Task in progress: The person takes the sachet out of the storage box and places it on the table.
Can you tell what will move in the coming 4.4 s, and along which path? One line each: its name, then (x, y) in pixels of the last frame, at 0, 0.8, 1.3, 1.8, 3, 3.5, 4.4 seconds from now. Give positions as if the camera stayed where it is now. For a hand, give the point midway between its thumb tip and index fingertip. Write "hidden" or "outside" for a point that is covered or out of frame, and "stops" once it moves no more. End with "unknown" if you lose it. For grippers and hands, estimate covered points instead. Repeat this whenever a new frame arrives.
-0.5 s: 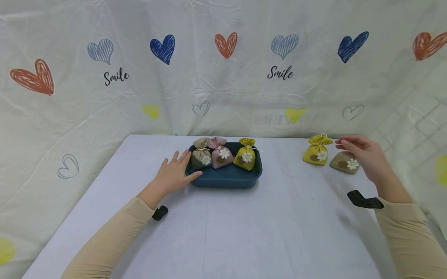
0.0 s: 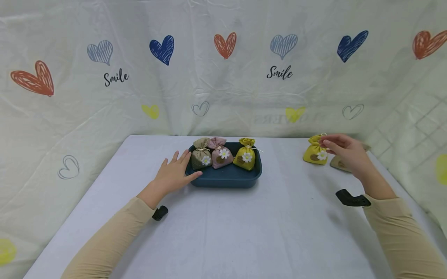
right hand: (328, 142) (301, 145) (282, 148) (270, 148) (261, 142) (258, 144) (258, 140)

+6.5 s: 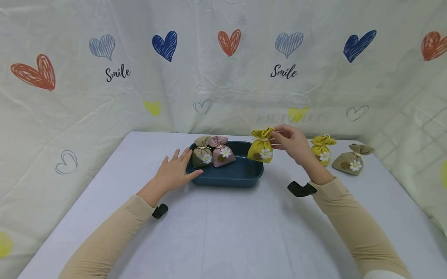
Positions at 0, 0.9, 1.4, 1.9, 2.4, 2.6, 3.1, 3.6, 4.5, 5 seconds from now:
yellow sachet: (261, 148) (271, 148) (279, 149) (288, 151) (299, 153) (303, 155) (312, 159) (321, 163) (345, 168) (355, 168)
right hand: (277, 133) (289, 133) (297, 135) (307, 137) (319, 139) (322, 141) (332, 145) (340, 149) (367, 154) (378, 155)

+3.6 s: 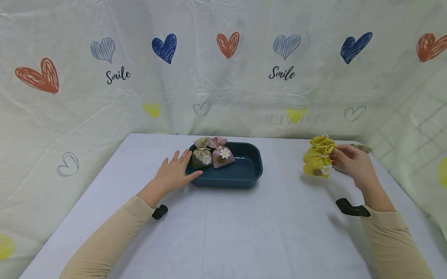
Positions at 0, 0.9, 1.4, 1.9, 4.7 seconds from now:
yellow sachet: (318, 164) (342, 167) (352, 168) (361, 170) (379, 171)
right hand: (337, 150) (364, 154) (375, 155) (385, 158) (408, 159)

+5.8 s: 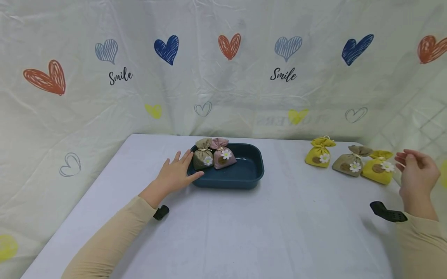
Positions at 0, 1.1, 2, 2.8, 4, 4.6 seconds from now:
right hand: (415, 151) (373, 131) (322, 131) (281, 139) (239, 155) (236, 155)

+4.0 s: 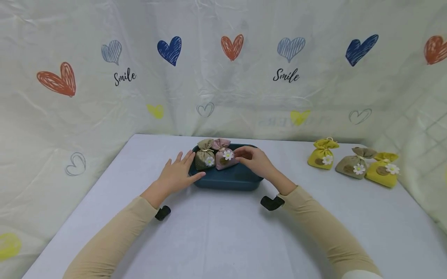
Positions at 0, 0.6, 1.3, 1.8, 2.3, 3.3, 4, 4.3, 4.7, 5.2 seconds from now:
pink sachet: (225, 156) (225, 156) (225, 156) (225, 157) (225, 157) (225, 157) (226, 157) (228, 155) (230, 153) (235, 155)

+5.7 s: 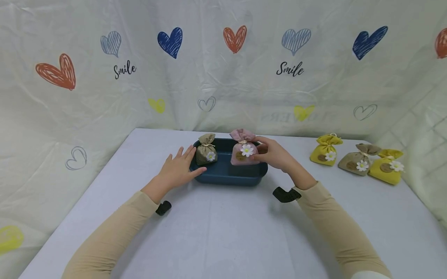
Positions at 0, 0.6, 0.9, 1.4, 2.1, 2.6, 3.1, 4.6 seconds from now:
pink sachet: (244, 150) (256, 150) (261, 149) (272, 149) (291, 153) (301, 154) (309, 160) (327, 173)
right hand: (256, 148) (270, 148) (275, 147) (287, 148) (306, 152) (318, 153) (325, 160) (343, 174)

